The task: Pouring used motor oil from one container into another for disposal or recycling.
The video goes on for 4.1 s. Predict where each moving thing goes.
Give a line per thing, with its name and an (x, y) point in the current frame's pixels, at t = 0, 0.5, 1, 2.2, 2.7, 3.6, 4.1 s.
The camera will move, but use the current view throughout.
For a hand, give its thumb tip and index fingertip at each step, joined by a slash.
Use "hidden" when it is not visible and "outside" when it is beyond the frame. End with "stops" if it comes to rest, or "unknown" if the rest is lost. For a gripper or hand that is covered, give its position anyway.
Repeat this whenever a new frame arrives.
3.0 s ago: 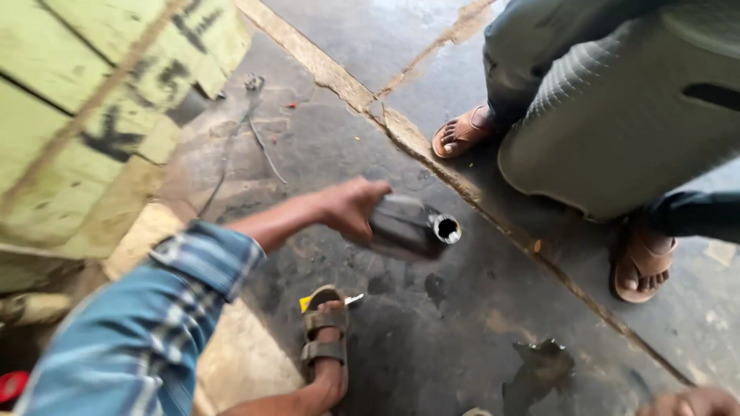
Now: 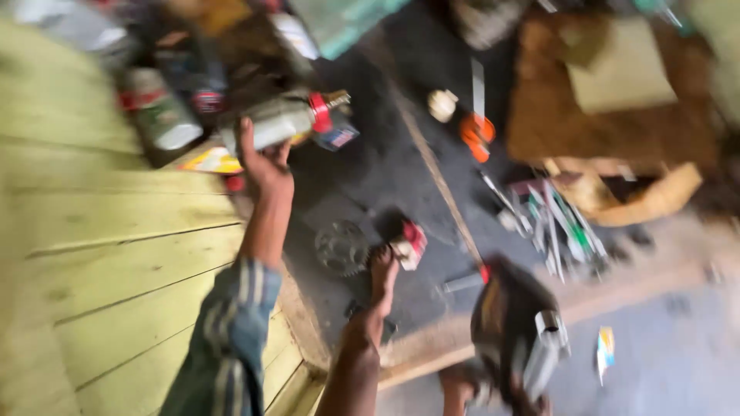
dark grey plastic oil bottle: hidden (599, 395) outside outside outside hidden hidden
green cut-bottle funnel: (283, 120) (559, 349) outside outside hidden hidden hidden
left hand: (242, 123)/(247, 116) (557, 383)/(532, 306) outside outside unknown

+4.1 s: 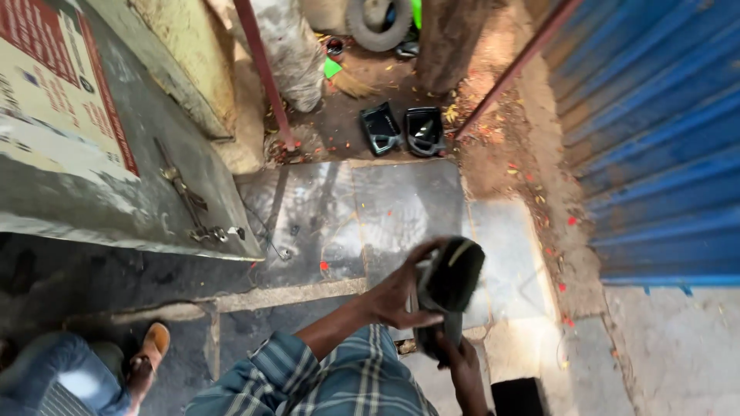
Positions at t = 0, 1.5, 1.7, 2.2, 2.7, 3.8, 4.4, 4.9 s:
dark grey plastic oil bottle: (439, 333) (394, 174) (391, 169) (403, 176) stops
green cut-bottle funnel: (451, 275) (393, 157) (388, 164) (380, 166) (388, 162) (394, 153) stops
green cut-open oil can: (380, 127) (380, 127) (380, 127) (380, 127) (380, 128) (426, 114) (436, 108) (436, 103)
left hand: (439, 326)/(436, 244) (405, 161)/(380, 158) (405, 169)/(377, 162) (398, 166)/(369, 163) (405, 162)/(379, 157) stops
right hand: (443, 337)/(436, 343) (404, 183)/(404, 184) (401, 176)/(398, 180) (389, 148)/(386, 156) (380, 144)/(378, 146) (450, 132)/(456, 132) (467, 126)/(471, 126) (476, 120)/(475, 121)

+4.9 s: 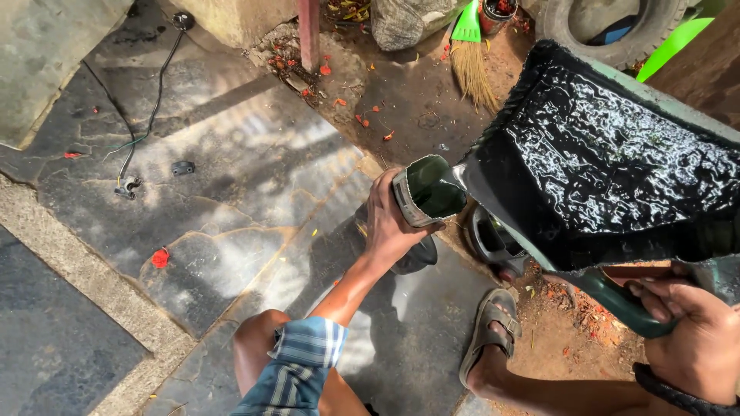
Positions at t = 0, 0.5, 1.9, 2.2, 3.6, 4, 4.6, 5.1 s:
green cut-bottle funnel: (430, 191) (430, 190) (426, 192) (430, 192) (428, 178) (410, 164) (353, 198) (372, 199)
green cut-open oil can: (607, 179) (609, 174) hidden hidden hidden hidden (461, 148) (461, 148)
black cut-open oil can: (495, 243) (495, 243) (495, 243) (495, 243) hidden hidden (526, 212) (535, 207)
left hand: (442, 227)/(397, 168) (440, 227)/(396, 167) (438, 231)/(395, 168) (440, 230)/(400, 170) (431, 212)/(397, 174) (405, 199)/(375, 172) (380, 222)/(376, 212) (400, 220)/(396, 206)

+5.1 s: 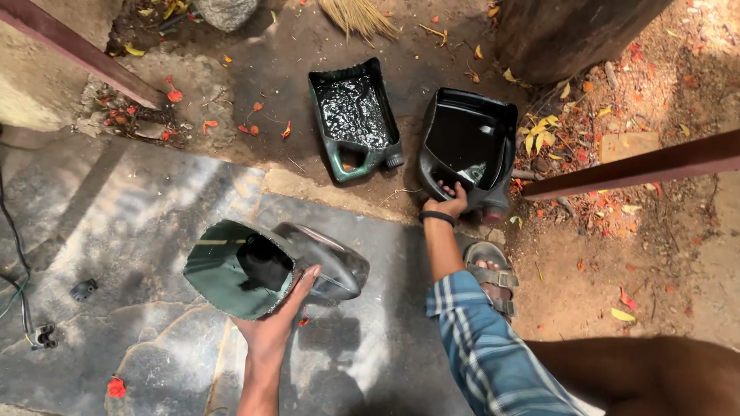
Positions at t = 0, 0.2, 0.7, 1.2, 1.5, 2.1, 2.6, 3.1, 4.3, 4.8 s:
green cut-bottle funnel: (243, 270) (238, 271) (224, 277) (222, 282) (242, 265) (244, 266) (253, 258) (259, 265) (260, 264) (265, 260)
black cut-open oil can: (467, 148) (466, 150) (475, 159) (459, 166) (439, 215) (419, 238) (420, 237) (421, 242) (421, 235) (431, 228)
left hand: (291, 275)/(282, 257) (304, 277)/(285, 259) (240, 282)/(274, 265) (284, 285)/(277, 264) (295, 277)/(289, 258) (313, 281)/(291, 264) (318, 268)/(271, 244) (318, 277)/(244, 249) (325, 275)/(266, 249) (320, 275)/(239, 245)
right hand: (458, 184)/(455, 191) (458, 188)/(455, 193) (480, 209)/(479, 224) (480, 229)/(483, 239) (473, 269)/(476, 279) (461, 287)/(462, 289) (465, 263)/(466, 273) (471, 269)/(471, 278) (462, 276)/(463, 283) (477, 274)/(483, 281)

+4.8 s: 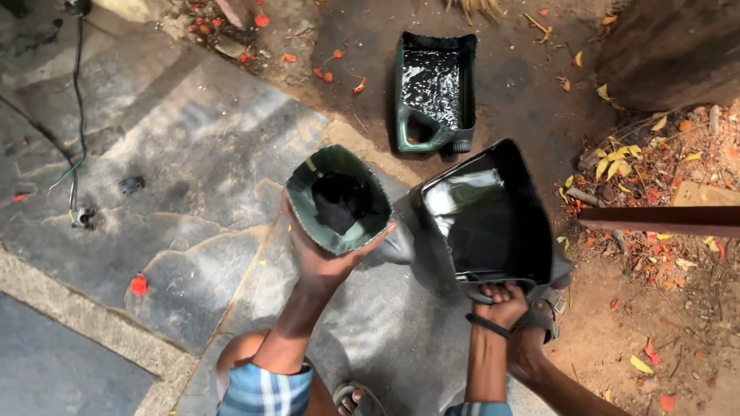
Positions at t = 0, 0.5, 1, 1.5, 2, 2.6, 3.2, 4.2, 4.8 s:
green cut-bottle funnel: (338, 200) (347, 203) (368, 187) (367, 182) (368, 177) (363, 179) stops
black cut-open oil can: (486, 222) (582, 174) (633, 123) (669, 87) (669, 90) (677, 87) (677, 89) (687, 103) (701, 86)
left hand: (387, 231)/(316, 178) (389, 231)/(300, 179) (393, 218)/(307, 174) (406, 216)/(310, 171) (408, 209)/(311, 171) (404, 211)/(306, 170) stops
right hand: (508, 282)/(512, 291) (623, 275)/(631, 291) (716, 257)/(734, 279) outside outside outside outside outside outside

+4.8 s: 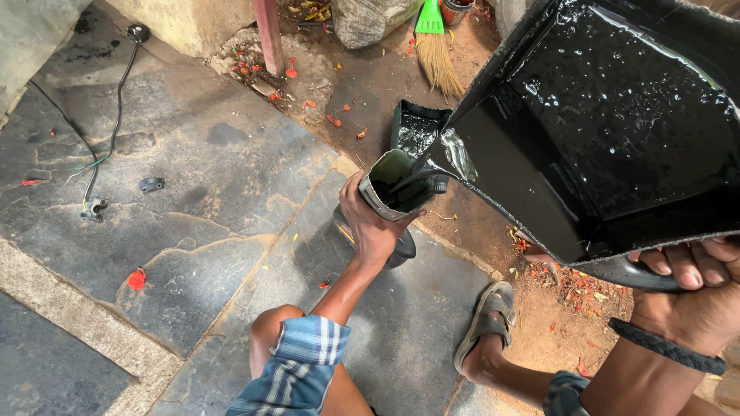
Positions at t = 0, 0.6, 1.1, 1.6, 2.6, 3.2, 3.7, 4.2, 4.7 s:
green cut-bottle funnel: (395, 185) (397, 184) (397, 184) (397, 185) (397, 184) (399, 183) (399, 187) (381, 193) (384, 193)
black cut-open oil can: (599, 136) (598, 135) (597, 136) (598, 136) (583, 141) (569, 162) (552, 182) (503, 202) (494, 202)
left hand: (420, 211)/(359, 172) (422, 210)/(359, 173) (424, 212)/(359, 173) (423, 211)/(359, 172) (425, 209)/(359, 173) (425, 210)/(360, 171) (427, 211)/(363, 174) (415, 217)/(342, 187) (414, 224)/(347, 183)
right hand: (700, 251)/(716, 291) (700, 244)/(713, 285) (700, 247)/(712, 288) (704, 245)/(714, 290) (676, 245)/(687, 278) (626, 245)/(637, 265) (569, 245)/(572, 259) (508, 237)/(505, 247) (492, 238)/(480, 232)

